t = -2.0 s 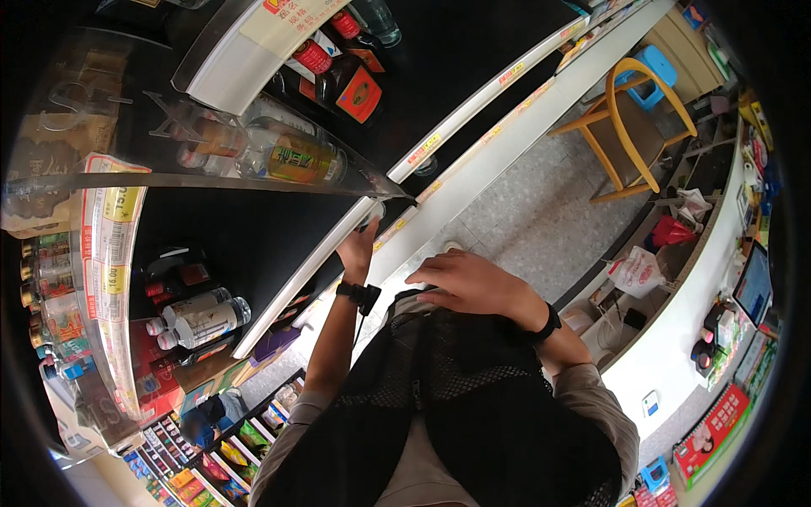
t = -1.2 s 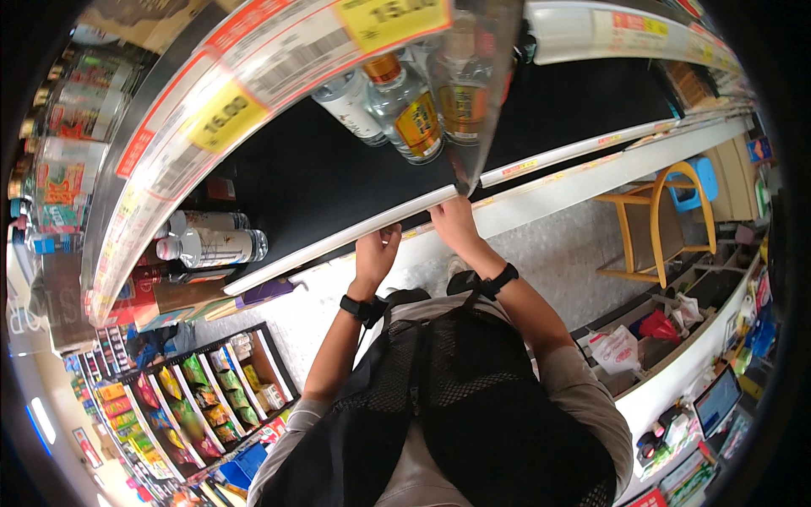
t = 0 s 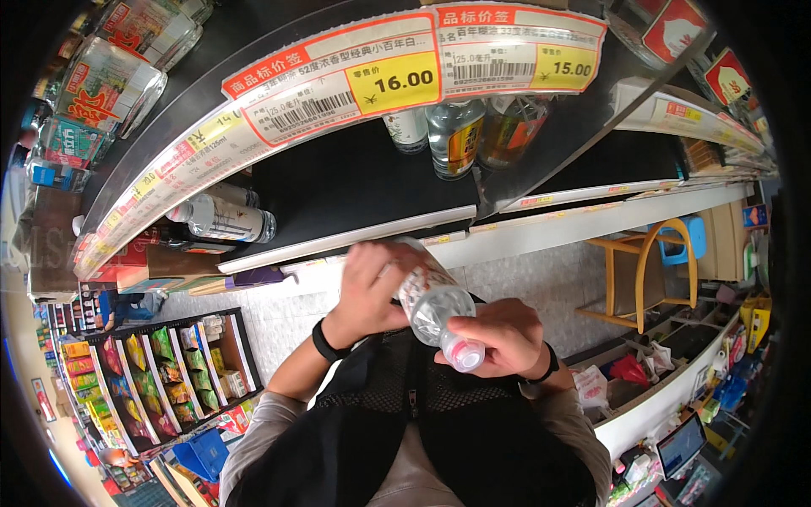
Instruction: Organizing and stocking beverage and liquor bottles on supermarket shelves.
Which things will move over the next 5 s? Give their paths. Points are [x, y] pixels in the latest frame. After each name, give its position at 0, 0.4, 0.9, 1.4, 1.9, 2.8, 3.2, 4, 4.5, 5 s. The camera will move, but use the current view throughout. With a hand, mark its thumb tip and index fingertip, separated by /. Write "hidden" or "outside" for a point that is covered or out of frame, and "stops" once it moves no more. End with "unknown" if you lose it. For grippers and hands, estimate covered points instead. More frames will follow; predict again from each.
clear bottle with orange cap: [454, 134] [454, 134] [449, 121] [474, 305] [443, 247] [426, 220] hidden hidden hidden hidden
clear pink-capped bottle with white label: [431, 298] [375, 152] [384, 142] stops
left hand: [426, 292]/[420, 256] [408, 173]/[374, 146] [412, 161]/[381, 122] [401, 285]/[368, 252] [441, 259]/[441, 223] [444, 229]/[442, 216] [434, 200]/[440, 203] [395, 260]/[393, 250] [308, 264]/[296, 261] [294, 332]/[288, 325]
right hand: [437, 347]/[448, 310] [428, 162]/[457, 99] [424, 114]/[458, 74] [457, 354]/[508, 332] [447, 284]/[439, 270] [443, 241]/[451, 214] [451, 268]/[448, 243] [439, 275]/[439, 269] [357, 278]/[357, 263] [314, 246]/[322, 244]

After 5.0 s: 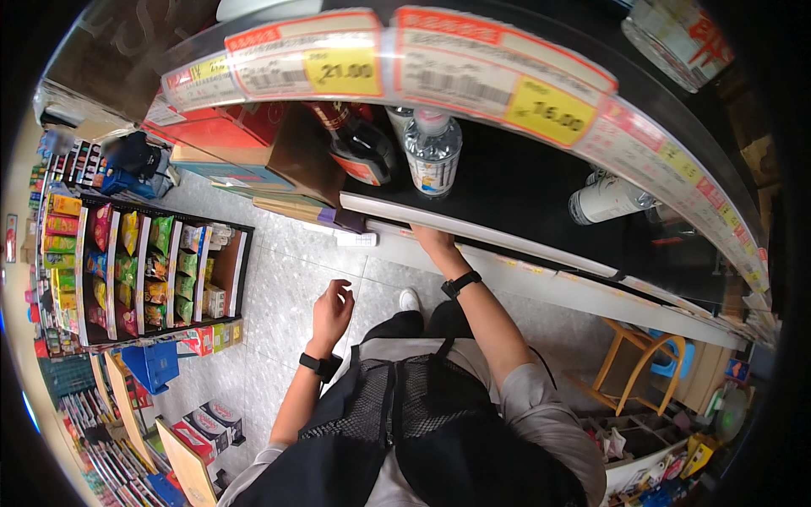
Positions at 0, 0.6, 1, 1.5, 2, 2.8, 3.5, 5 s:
clear pink-capped bottle with white label: [611, 200] [611, 200] [611, 200] [611, 200] [611, 200] [616, 199] [423, 251] [423, 215]
small dark bottle with red cap: hidden [453, 266] [507, 240] hidden hidden hidden hidden hidden
left hand: [351, 295]/[348, 285] [394, 274]/[388, 253] [481, 255]/[482, 211] [482, 219]/[471, 176] [402, 261]/[402, 247] [403, 260]/[407, 252] [425, 295]/[422, 263] [384, 294]/[380, 277]
right hand: [408, 216]/[414, 218] [461, 272]/[467, 264] [516, 251]/[542, 233] [484, 148]/[487, 138] [461, 134]/[462, 116] [602, 195]/[650, 193] [444, 265]/[446, 237] [474, 195]/[478, 183]

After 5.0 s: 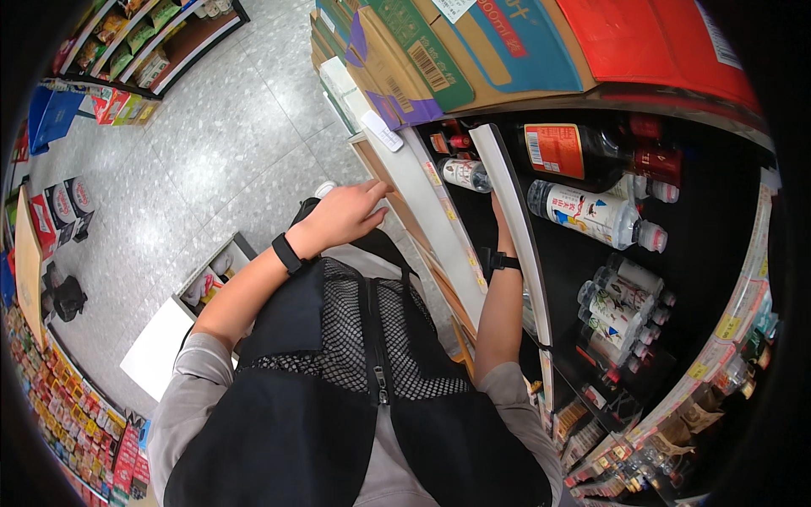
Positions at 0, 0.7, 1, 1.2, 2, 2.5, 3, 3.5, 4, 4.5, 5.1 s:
clear pink-capped bottle with blue and yellow picture label: [593, 215] [593, 215] [593, 215] [593, 215] [593, 215] [593, 215] [593, 215] [593, 215] [586, 180] [518, 246] [475, 242]
small dark bottle with red cap: [459, 142] hidden hidden hidden [581, 239] hidden hidden hidden hidden [612, 189] [612, 189]
left hand: [384, 212]/[391, 192] [386, 214]/[392, 196] [393, 215]/[401, 198] [390, 217]/[399, 201] [515, 290]/[570, 259] [532, 254]/[566, 233] [530, 250]/[540, 227] [531, 247]/[549, 234] [544, 207]/[556, 154] [504, 218]/[527, 188] [465, 256]/[483, 241]

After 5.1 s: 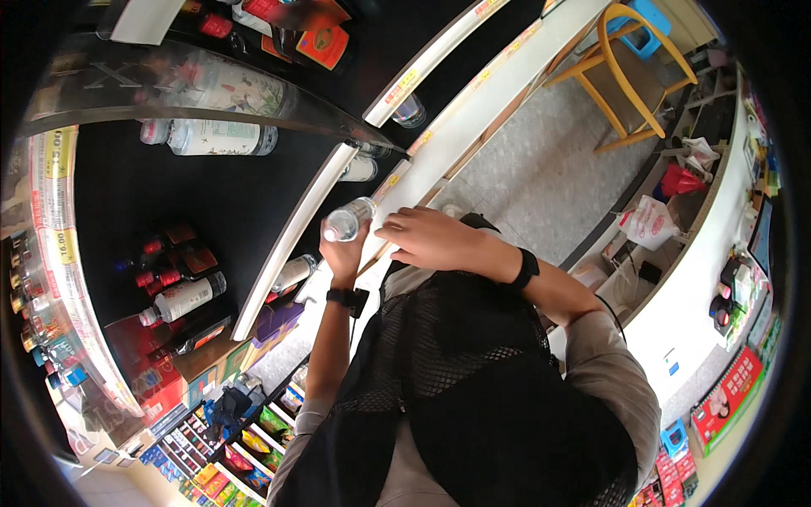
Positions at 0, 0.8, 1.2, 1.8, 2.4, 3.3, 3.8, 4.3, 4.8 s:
clear pink-capped bottle with blue and yellow picture label: [348, 219] hidden hidden [326, 204] [326, 204] hidden hidden [351, 253] [247, 200]
clear pink-capped bottle with white label: [359, 169] hidden hidden [352, 274] [239, 138] [232, 122] stops
left hand: [367, 222]/[343, 212] [346, 193]/[339, 190] [346, 206]/[332, 203] [384, 266]/[334, 241] [283, 138]/[250, 138] [291, 159]/[246, 129] [355, 239]/[352, 238] [385, 277]/[332, 248] [296, 187]/[266, 180]
right hand: [395, 251]/[387, 236] [344, 190]/[350, 179] [346, 186]/[354, 175] [377, 290]/[355, 278] [428, 228]/[429, 226] [353, 251]/[350, 241] [332, 201]/[340, 194] [364, 274]/[333, 243] [274, 263]/[222, 209]

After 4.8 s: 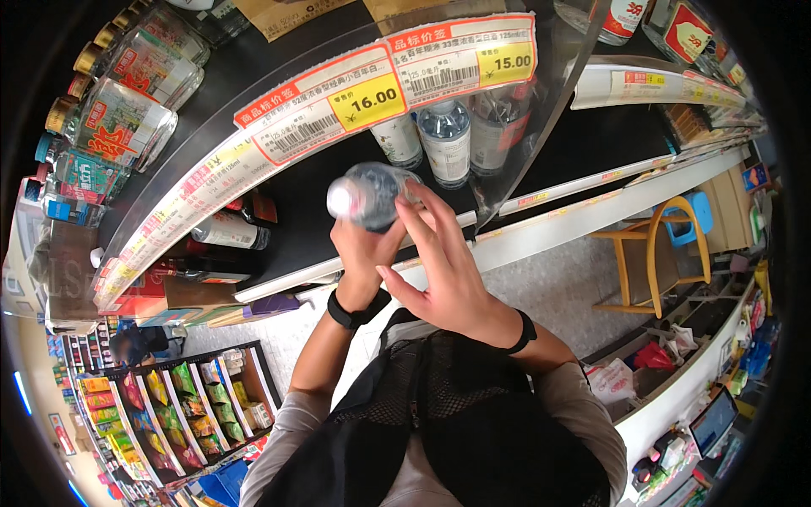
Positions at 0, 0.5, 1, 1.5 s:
clear pink-capped bottle with blue and yellow picture label: [370, 196] [384, 150] [390, 157] [390, 157]
clear pink-capped bottle with white label: [445, 142] [442, 163] [439, 185] [426, 287]
left hand: [413, 216]/[389, 191] [412, 175]/[383, 162] [441, 223]/[411, 184] [417, 305]/[415, 283]
right hand: [387, 269]/[398, 200] [399, 140]/[412, 78] [423, 202]/[432, 186] [412, 342]/[389, 337]

